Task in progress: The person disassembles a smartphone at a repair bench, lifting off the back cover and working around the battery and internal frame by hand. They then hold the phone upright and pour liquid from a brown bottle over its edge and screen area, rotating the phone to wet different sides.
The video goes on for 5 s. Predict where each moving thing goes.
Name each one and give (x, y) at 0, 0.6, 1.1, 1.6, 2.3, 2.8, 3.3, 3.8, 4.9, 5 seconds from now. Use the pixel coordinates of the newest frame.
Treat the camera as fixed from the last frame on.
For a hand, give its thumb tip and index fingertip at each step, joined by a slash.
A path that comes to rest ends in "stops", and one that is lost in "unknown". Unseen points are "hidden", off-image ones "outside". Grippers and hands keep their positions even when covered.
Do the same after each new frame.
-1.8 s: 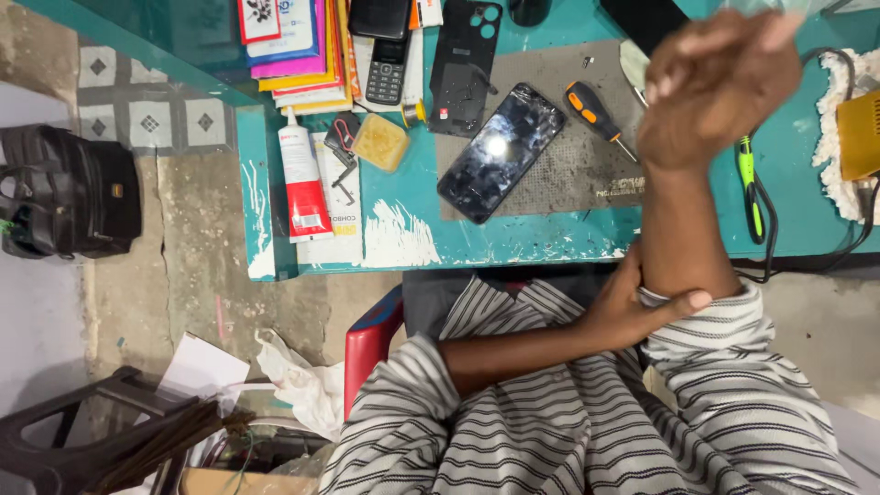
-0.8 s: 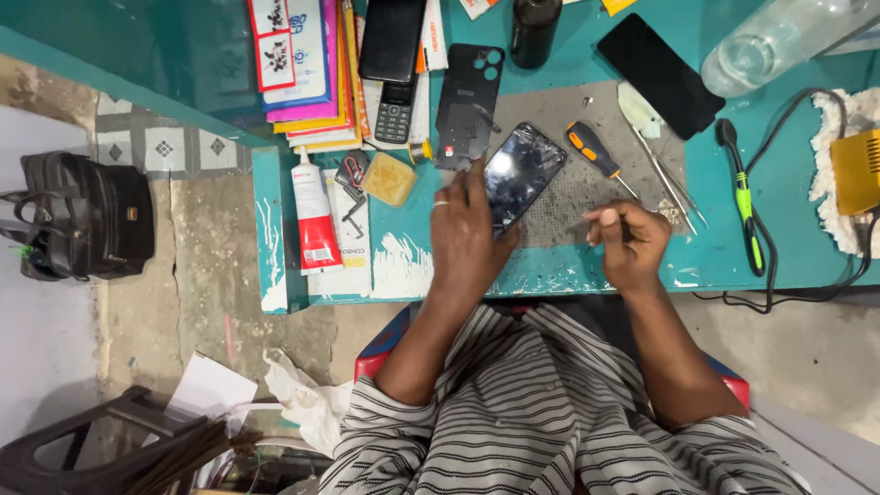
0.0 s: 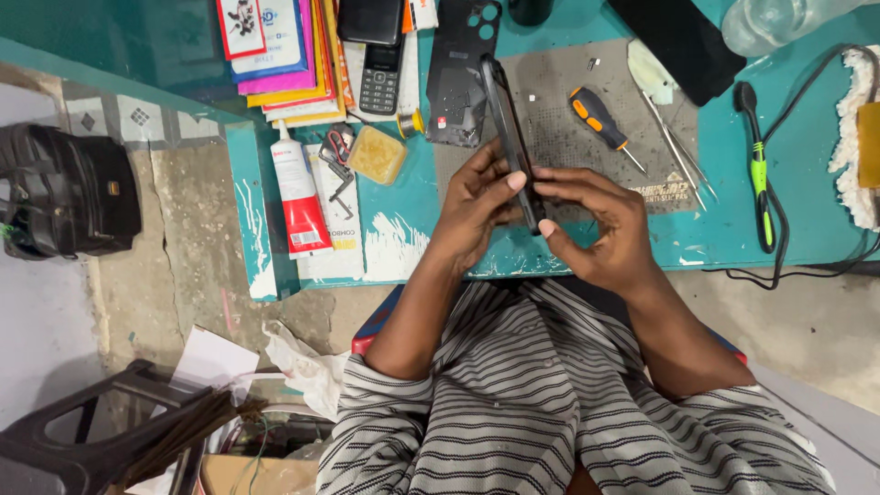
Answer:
smartphone body with cracked screen: (514, 143) (530, 143) (539, 145) (528, 151) (518, 170) (525, 185) (527, 184) (527, 193) stops
black phone housing frame: (503, 143) (523, 142) (531, 144) (523, 150) (519, 168) (527, 180) (528, 181) (528, 196) (533, 169) (534, 167)
white phone battery with orange tab: hidden hidden hidden hidden (505, 166) (504, 187) (511, 187) (509, 196) stops
orange and black screwdriver: (598, 118) (598, 118) (598, 118) (598, 118) (598, 118) (598, 118) (598, 118) (634, 94) (635, 102) (635, 102)
left hand: (517, 180)/(510, 136) (547, 192)/(508, 127) (547, 204)/(505, 126) (542, 209)/(508, 128) (530, 257)/(517, 204) (497, 225)/(463, 154) (497, 232)/(453, 172) (493, 245)/(447, 209) (463, 190)/(451, 172) (462, 187)/(451, 172)
right hand: (546, 223)/(543, 188) (557, 234)/(557, 184) (557, 219)/(562, 183) (552, 221)/(553, 185) (558, 229)/(562, 167) (577, 211)/(558, 153) (578, 227)/(613, 148) (576, 243)/(607, 153) (597, 181)/(615, 140) (604, 177)/(633, 150)

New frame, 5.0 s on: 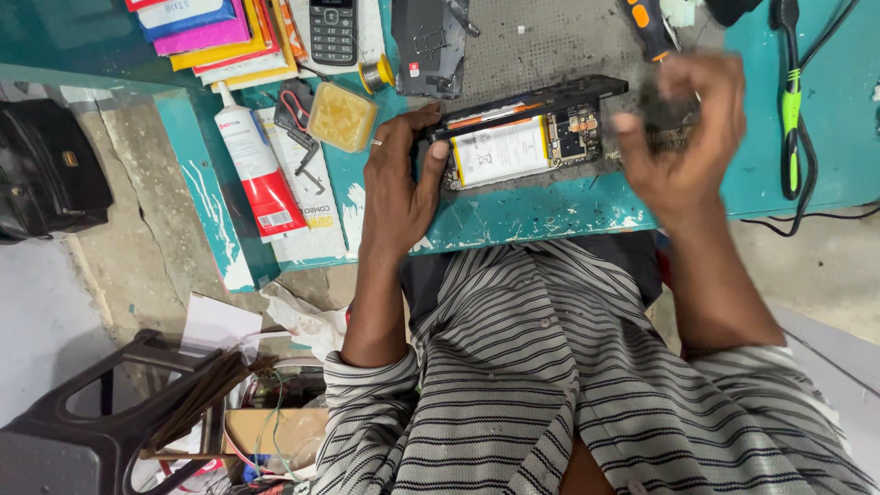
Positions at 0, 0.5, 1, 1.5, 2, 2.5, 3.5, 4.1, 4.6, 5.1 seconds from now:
black phone housing frame: (527, 107) (529, 103) (531, 104) (527, 91) (526, 89) (528, 92) (544, 97) (543, 99) (543, 100) (518, 64)
left hand: (446, 138)/(433, 120) (443, 135)/(433, 115) (438, 129)/(439, 113) (433, 118)/(433, 106) (434, 115)/(434, 105) (435, 118)/(436, 108) (449, 126)/(447, 114) (446, 127)/(445, 118) (446, 128)/(446, 117) (432, 106)/(423, 102)
right hand: (607, 114)/(641, 79) (557, 120)/(563, 114) (561, 121)/(568, 114) (579, 136)/(583, 120) (557, 115)/(561, 106) (568, 118)/(561, 106) (611, 124)/(582, 117) (601, 123)/(577, 121) (664, 117)/(637, 123) (689, 137)/(678, 147)

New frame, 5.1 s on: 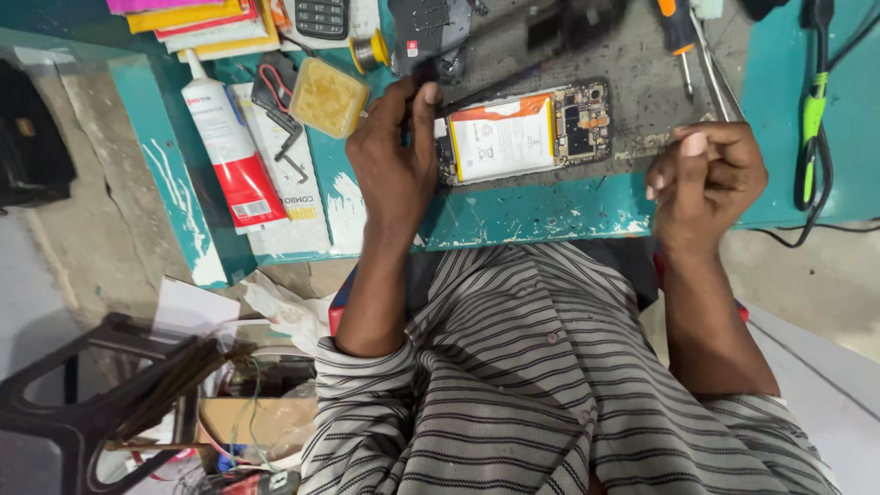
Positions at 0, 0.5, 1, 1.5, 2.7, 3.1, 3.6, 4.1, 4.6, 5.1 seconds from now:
smartphone body with cracked screen: (524, 132) (524, 132) (524, 132) (522, 133) (549, 133) (551, 141) (553, 128) (581, 110) (612, 111) (597, 113)
black phone housing frame: (523, 48) (557, 88) (669, 107) (639, 94) (613, 94) (547, 132) (431, 191) (414, 157) (414, 139) (401, 135)
white phone battery with orange tab: (502, 138) (502, 138) (502, 138) (505, 137) (539, 147) (538, 155) (539, 144) (576, 126) (615, 126) (601, 135)
left hand: (428, 90)/(418, 85) (485, 164)/(500, 160) (518, 208)/(502, 178) (501, 175)/(471, 100) (552, 188)/(497, 132) (407, 198)/(389, 177) (402, 227)/(388, 193) (377, 182)/(366, 174) (368, 155)/(361, 171) (362, 155)/(341, 164)
right hand: (695, 137)/(682, 147) (612, 145)/(596, 119) (667, 140)/(642, 116) (680, 103)/(669, 75) (662, 101)/(657, 68) (591, 171)/(599, 124) (480, 226)/(489, 170) (521, 211)/(507, 178) (566, 200)/(577, 188) (575, 180)/(644, 124)

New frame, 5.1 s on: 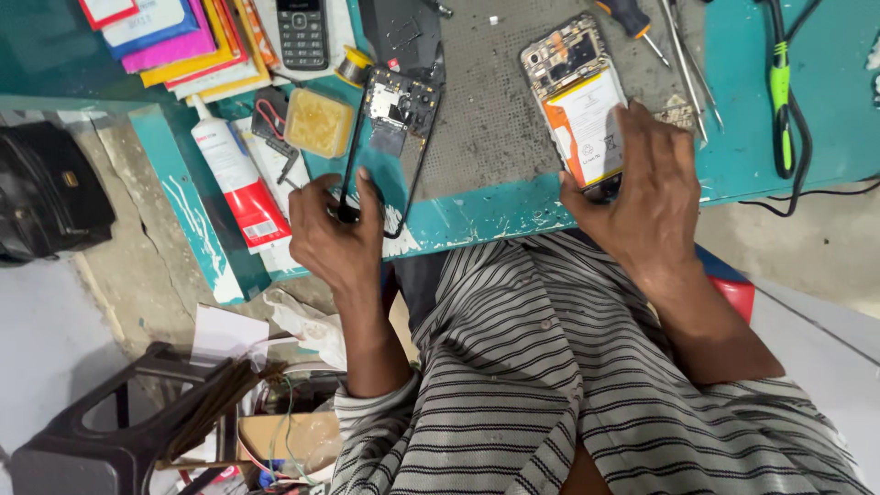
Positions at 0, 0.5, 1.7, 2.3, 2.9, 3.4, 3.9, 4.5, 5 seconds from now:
smartphone body with cracked screen: (580, 107) (583, 96) (537, 121) (538, 117) (529, 120) (540, 123) stops
white phone battery with orange tab: (587, 128) (593, 117) (551, 140) (553, 137) (537, 142) (549, 150) stops
left hand: (361, 171)/(342, 181) (524, 195)/(496, 142) (528, 164)/(516, 118) (534, 162)/(520, 109) (473, 117)/(552, 89) (490, 126)/(551, 114) (493, 127)/(553, 110) (497, 123)/(572, 107) (491, 122)/(566, 101)
right hand: (568, 174)/(627, 112) (575, 161)/(625, 127) (638, 131)/(651, 123) (614, 146)/(634, 121) (605, 115)/(619, 95) (569, 95)/(568, 88) (568, 109)/(557, 90) (578, 81)/(573, 79) (592, 71)/(600, 58)

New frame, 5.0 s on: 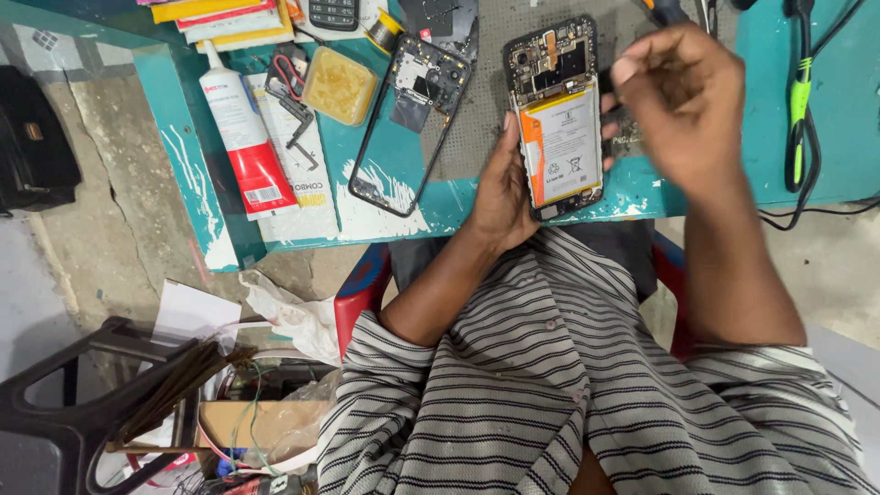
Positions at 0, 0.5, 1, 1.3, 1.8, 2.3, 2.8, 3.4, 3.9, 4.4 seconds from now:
smartphone body with cracked screen: (554, 118) (550, 119) (549, 116) (543, 116) (532, 126) (531, 128) (520, 128) stops
white phone battery with orange tab: (561, 144) (557, 147) (555, 145) (550, 142) (542, 148) (542, 149) (533, 147) (545, 144) (546, 146) (538, 150)
left hand: (504, 114)/(579, 102) (503, 118)/(561, 106) (498, 117)/(558, 108) (484, 111)/(567, 99) (422, 159)/(550, 103) (426, 171)/(541, 91) (420, 180)/(531, 91) (437, 194)/(534, 95) (433, 195)/(537, 92) (416, 176)/(530, 86)
right hand: (613, 71)/(622, 59) (583, 89)/(607, 75) (592, 79)/(599, 70) (614, 80)/(611, 65) (527, 193)/(541, 168) (522, 192)/(533, 175) (516, 187)/(528, 176) (515, 191)/(539, 176) (514, 204)/(533, 167) (524, 217)/(540, 175)

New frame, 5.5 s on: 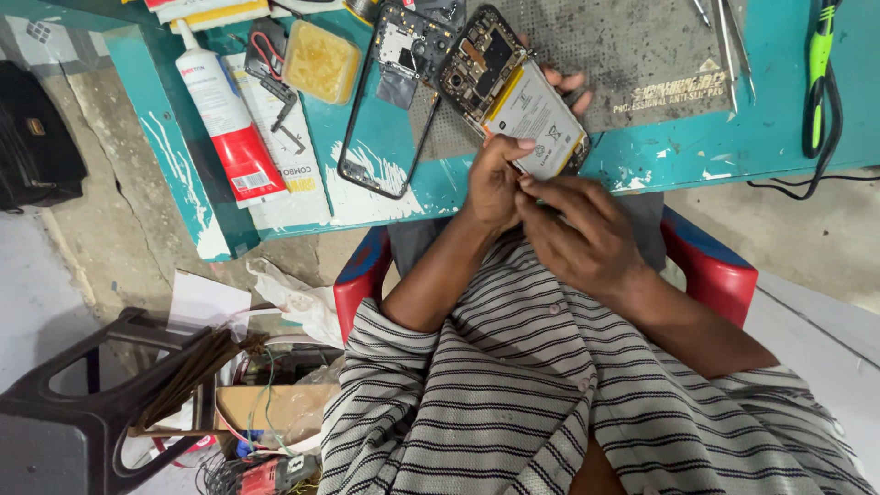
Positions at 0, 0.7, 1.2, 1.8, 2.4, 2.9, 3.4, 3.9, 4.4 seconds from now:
smartphone body with cracked screen: (514, 96) (518, 99) (535, 129) (529, 122) (528, 124) (509, 140) (503, 162) (511, 156) (512, 156)
white phone battery with orange tab: (533, 120) (536, 121) (551, 140) (544, 128) (591, 135) (700, 81) (654, 5) outside (596, 5)
left hand: (531, 150)/(526, 52) (512, 145)/(542, 67) (508, 109)/(546, 75) (513, 87)/(531, 44) (511, 85)/(538, 49) (468, 96)/(505, 54) (425, 106)/(489, 70) (422, 94)/(499, 60) (420, 91)/(499, 57)
right hand: (530, 211)/(527, 194) (535, 193)/(541, 173) (523, 205)/(556, 174) (515, 168)/(548, 168) (589, 118)/(628, 132) (756, 46)/(743, 44) (666, 35)/outside (588, 49)/outside (607, 50)/(612, 13)

